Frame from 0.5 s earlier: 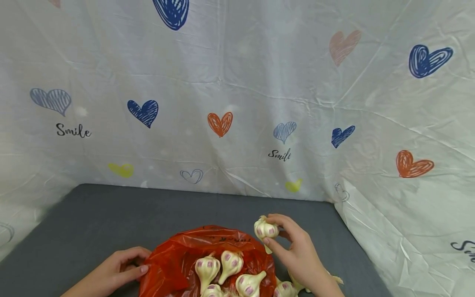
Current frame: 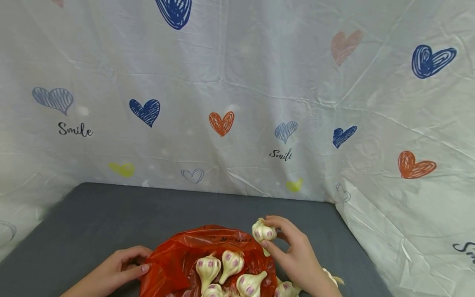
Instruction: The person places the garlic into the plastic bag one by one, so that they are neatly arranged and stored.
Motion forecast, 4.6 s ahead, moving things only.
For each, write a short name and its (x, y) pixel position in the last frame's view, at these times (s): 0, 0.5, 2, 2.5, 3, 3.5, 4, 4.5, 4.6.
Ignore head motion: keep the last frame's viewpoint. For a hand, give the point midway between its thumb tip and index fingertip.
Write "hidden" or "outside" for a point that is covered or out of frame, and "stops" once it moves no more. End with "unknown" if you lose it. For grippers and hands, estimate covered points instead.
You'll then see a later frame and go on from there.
white garlic bulb with purple marks: (263, 232) (258, 237) (243, 251) (239, 255) (236, 262) (221, 282) stops
right hand: (260, 232) (254, 237) (238, 253) (235, 255) (231, 260) (231, 261) (232, 260) (240, 253) (242, 251)

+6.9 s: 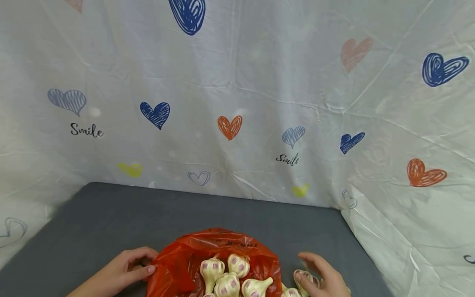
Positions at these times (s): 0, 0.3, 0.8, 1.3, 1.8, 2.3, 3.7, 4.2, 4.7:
white garlic bulb with purple marks: (305, 281) (305, 281) (305, 282) (306, 283) (305, 282) (306, 276) (299, 257) (289, 250) (277, 242)
right hand: (293, 262) (295, 267) (296, 274) (294, 279) (295, 278) (296, 273) (289, 255) (281, 248) (269, 241)

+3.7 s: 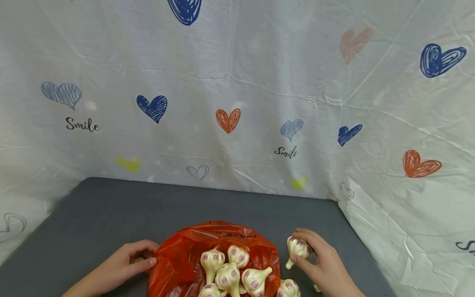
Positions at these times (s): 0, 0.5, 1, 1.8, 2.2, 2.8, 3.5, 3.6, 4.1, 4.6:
white garlic bulb with purple marks: (298, 247) (290, 241) (279, 233) (262, 230) (256, 229) (242, 229) (225, 234) (224, 235) (219, 240) (213, 249)
right hand: (288, 246) (280, 239) (269, 232) (252, 230) (246, 229) (232, 230) (214, 236) (213, 237) (209, 242) (202, 249)

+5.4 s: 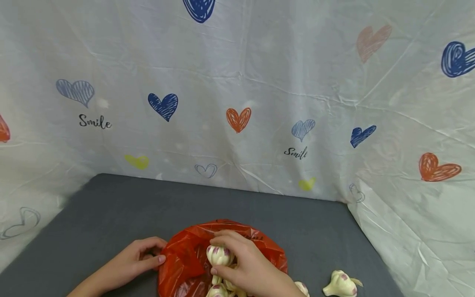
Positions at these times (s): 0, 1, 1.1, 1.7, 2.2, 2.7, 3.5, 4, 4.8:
white garlic bulb with purple marks: (219, 255) (208, 270) stops
right hand: (206, 257) (205, 266) (205, 266) (205, 266) (207, 262) (210, 256) (230, 244) (248, 239) (272, 243)

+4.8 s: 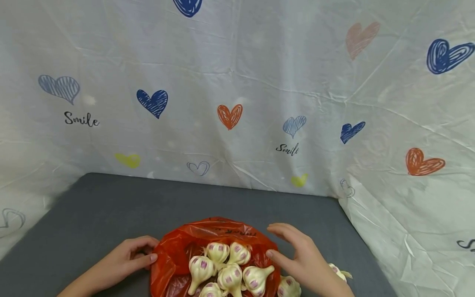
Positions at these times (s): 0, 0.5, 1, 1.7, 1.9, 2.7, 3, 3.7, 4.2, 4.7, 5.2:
white garlic bulb with purple marks: (289, 288) (289, 288) (289, 288) (289, 288) (289, 288) (291, 291) (292, 291) (292, 291) (295, 289) (300, 285) (302, 281)
right hand: (264, 239) (272, 248) (275, 257) (276, 266) (276, 267) (283, 279) (283, 282) (286, 285) (288, 282) (293, 278) (295, 271)

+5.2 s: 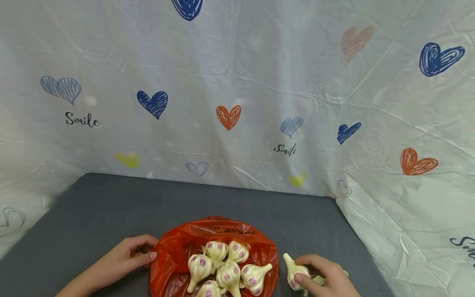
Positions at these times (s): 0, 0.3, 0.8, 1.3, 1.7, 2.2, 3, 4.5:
white garlic bulb with purple marks: (298, 276) (297, 271) (291, 265) (282, 260) (273, 259) (259, 256) (245, 258) (237, 259)
right hand: (292, 269) (292, 265) (285, 260) (276, 257) (267, 256) (252, 254) (239, 257) (230, 258)

